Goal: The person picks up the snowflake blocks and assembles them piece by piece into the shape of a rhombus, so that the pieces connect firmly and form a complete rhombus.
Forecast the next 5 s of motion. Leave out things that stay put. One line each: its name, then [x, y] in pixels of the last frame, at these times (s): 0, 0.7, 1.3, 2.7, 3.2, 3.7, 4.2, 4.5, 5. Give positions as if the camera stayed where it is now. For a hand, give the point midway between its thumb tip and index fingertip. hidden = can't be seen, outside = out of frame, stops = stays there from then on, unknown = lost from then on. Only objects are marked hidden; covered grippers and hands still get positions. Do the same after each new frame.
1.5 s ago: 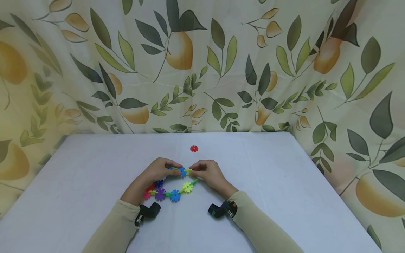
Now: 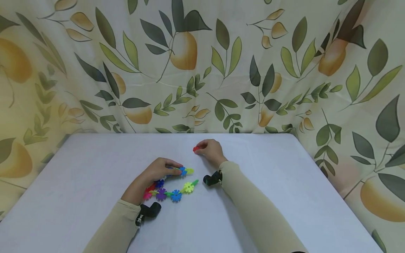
red snowflake block: [196, 149] [200, 155] [199, 168] stops
right hand: [203, 149] [208, 153] [207, 164] [206, 169] [205, 169] [206, 169] [204, 185] stops

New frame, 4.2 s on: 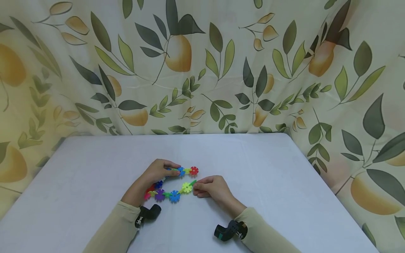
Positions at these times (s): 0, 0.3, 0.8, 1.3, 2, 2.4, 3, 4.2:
red snowflake block: [194, 171] [194, 171] [194, 171] [195, 169] [193, 163] stops
multicolored snowflake block assembly: [170, 186] [170, 185] [172, 184] [177, 184] [185, 184] [190, 184] stops
left hand: [188, 171] [188, 170] [188, 170] [188, 166] [187, 169] [190, 170] [195, 160] [199, 160]
right hand: [201, 185] [196, 187] [198, 185] [204, 179] [208, 170] [208, 166] [207, 166] [205, 168]

